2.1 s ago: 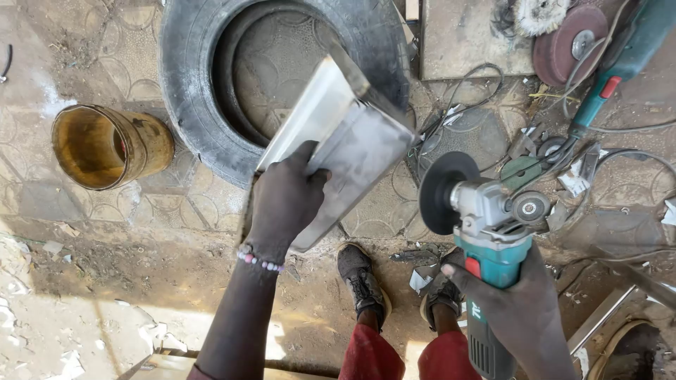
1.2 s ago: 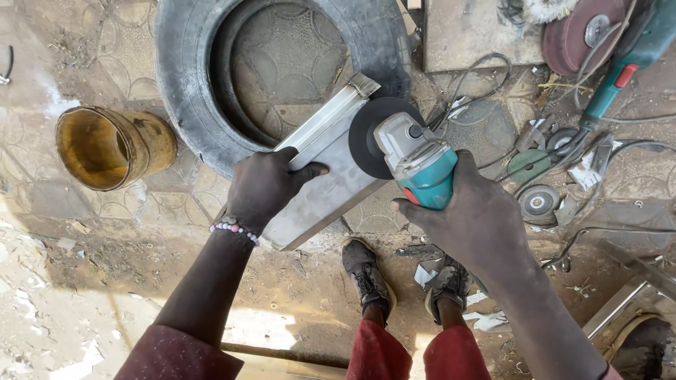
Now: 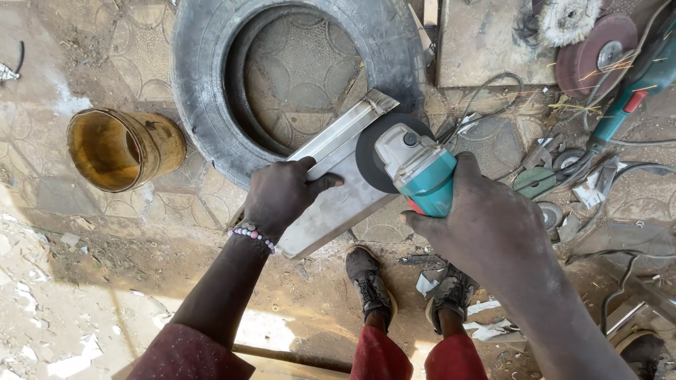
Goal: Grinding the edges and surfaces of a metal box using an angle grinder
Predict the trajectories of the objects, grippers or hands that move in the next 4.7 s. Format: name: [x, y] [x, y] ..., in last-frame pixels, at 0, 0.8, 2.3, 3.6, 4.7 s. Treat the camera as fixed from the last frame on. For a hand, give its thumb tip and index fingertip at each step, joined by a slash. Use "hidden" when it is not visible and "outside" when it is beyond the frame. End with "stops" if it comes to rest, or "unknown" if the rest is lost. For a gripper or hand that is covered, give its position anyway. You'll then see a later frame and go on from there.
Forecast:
stainless steel box: [334, 182] [329, 180] [334, 176] [324, 204] [337, 138]
small teal angle grinder: [428, 182] [450, 183] [482, 217] [525, 299] [581, 138]
left hand: [342, 182]/[310, 175] [340, 183]/[306, 180] [340, 183]/[307, 173] [312, 170]/[255, 185] [373, 44]/[341, 37]
right hand: [406, 221]/[455, 184] [420, 218]/[474, 183] [457, 246]/[509, 216] [490, 298]/[512, 295] [541, 134]/[585, 109]

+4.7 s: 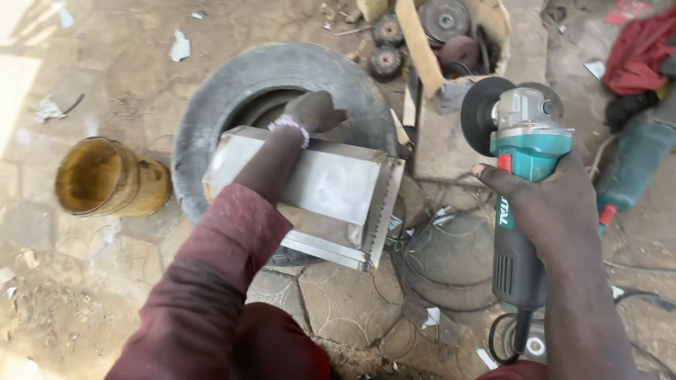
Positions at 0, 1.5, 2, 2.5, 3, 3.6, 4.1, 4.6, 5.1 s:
small teal angle grinder: [525, 179] [433, 164] [430, 173] [429, 165] [418, 160] [440, 157] [423, 161] [427, 161] [428, 164]
left hand: [350, 114]/[325, 109] [330, 144]/[326, 142] stops
right hand: [483, 170]/[525, 152] [426, 188]/[452, 165] [427, 197]/[451, 174] [426, 186]/[450, 162] [414, 182]/[441, 154] [436, 181]/[464, 151] [426, 183]/[444, 154] [426, 185]/[452, 146] [434, 188]/[451, 152]

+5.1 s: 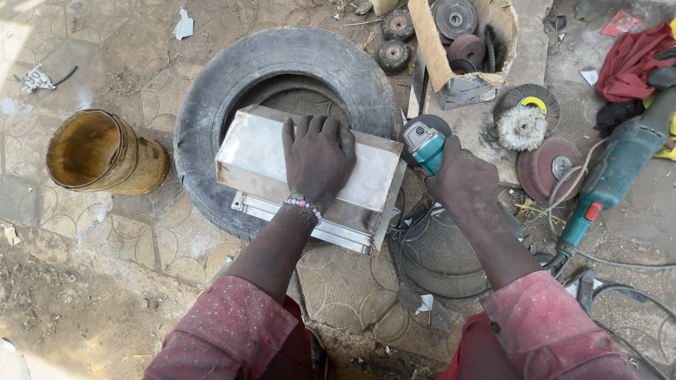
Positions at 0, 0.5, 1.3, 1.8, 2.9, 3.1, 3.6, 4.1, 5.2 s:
small teal angle grinder: [431, 154] [439, 151] [488, 173] [491, 195] [473, 204] [471, 204] [471, 204] [462, 205] [448, 215]
right hand: [436, 177]/[454, 144] [440, 177]/[459, 144] [466, 169]/[476, 157] [474, 178]/[475, 184] [454, 186]/[454, 190] [453, 187]/[453, 189] [451, 186]/[454, 191] [440, 191]/[447, 191] [429, 200]/[435, 205]

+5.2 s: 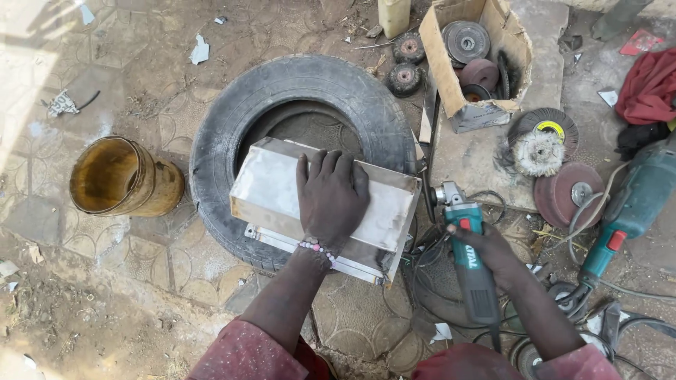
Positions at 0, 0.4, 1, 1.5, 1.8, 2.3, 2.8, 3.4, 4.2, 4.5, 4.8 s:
small teal angle grinder: [468, 245] [497, 214] [489, 248] [461, 254] [460, 265] [473, 270] [483, 188] [451, 182] [449, 186] [452, 185] [460, 177]
right hand: [448, 230]/[454, 234] [473, 206]/[475, 206] [467, 239]/[471, 228] [440, 240]/[450, 238] [440, 254]/[448, 252] [449, 259]/[458, 252] [462, 214]/[502, 196] [451, 212]/[474, 182] [447, 214]/[471, 182] [447, 215]/[472, 189] [458, 210]/[483, 179]

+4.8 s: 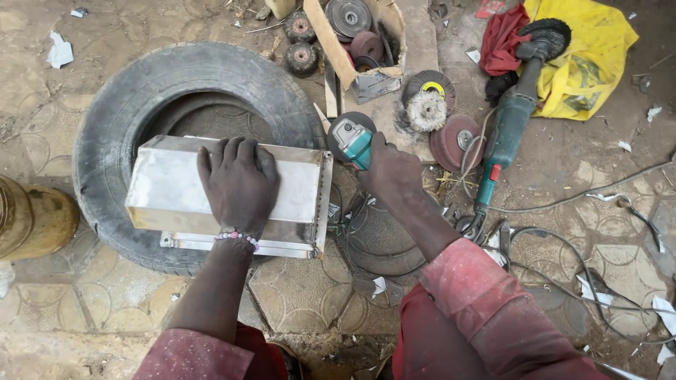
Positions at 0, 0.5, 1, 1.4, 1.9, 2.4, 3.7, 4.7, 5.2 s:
stainless steel box: [230, 195] [232, 197] [234, 204] [242, 209] [249, 206] [249, 195] [235, 197] stops
small teal angle grinder: [360, 148] [354, 152] [375, 149] [403, 139] [422, 155] [421, 161] [383, 152] [356, 166] [352, 165]
left hand: [260, 147]/[254, 144] [261, 147]/[254, 146] [280, 248]/[289, 158] [302, 238]/[293, 155] [172, 121]/[167, 120] [143, 185]/[146, 196] [176, 120]/[154, 135] [175, 131]/[153, 140] [169, 132]/[147, 140]
right hand: [364, 179]/[379, 147] [357, 179]/[371, 154] [363, 178]/[393, 154] [378, 157]/[425, 136] [390, 154]/[410, 143] [390, 166]/[436, 146] [371, 179]/[395, 155] [357, 191]/[370, 159] [358, 189]/[366, 160]

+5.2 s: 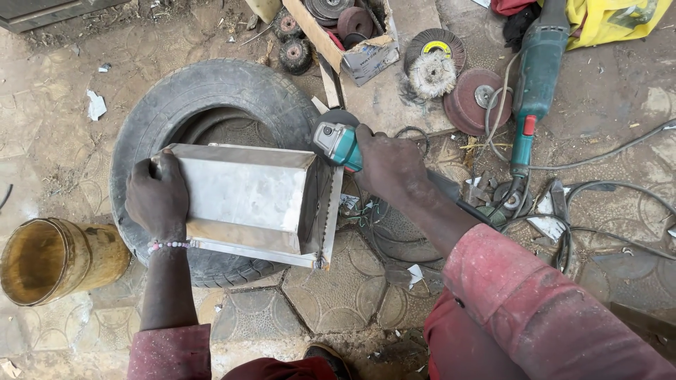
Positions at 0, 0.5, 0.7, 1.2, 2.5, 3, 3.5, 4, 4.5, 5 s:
small teal angle grinder: [350, 148] [353, 144] [348, 146] [359, 138] [366, 135] [394, 114] [460, 202] [441, 289] [387, 288] [378, 286]
left hand: [167, 151]/[154, 163] [167, 152]/[156, 164] [166, 153]/[154, 164] [159, 154]/[154, 164] [248, 179]/[233, 149] [265, 247]/[247, 161] [316, 243]/[297, 167] [302, 192]/[283, 148] [293, 197]/[258, 159] [283, 188]/[256, 159]
right hand: [362, 171]/[364, 139] [362, 171]/[366, 135] [362, 168]/[362, 134] [367, 167]/[373, 132] [369, 165]/[384, 128] [373, 145]/[404, 114] [429, 213]/[460, 186] [426, 323]/[448, 278] [374, 319]/[403, 281] [364, 317]/[397, 280]

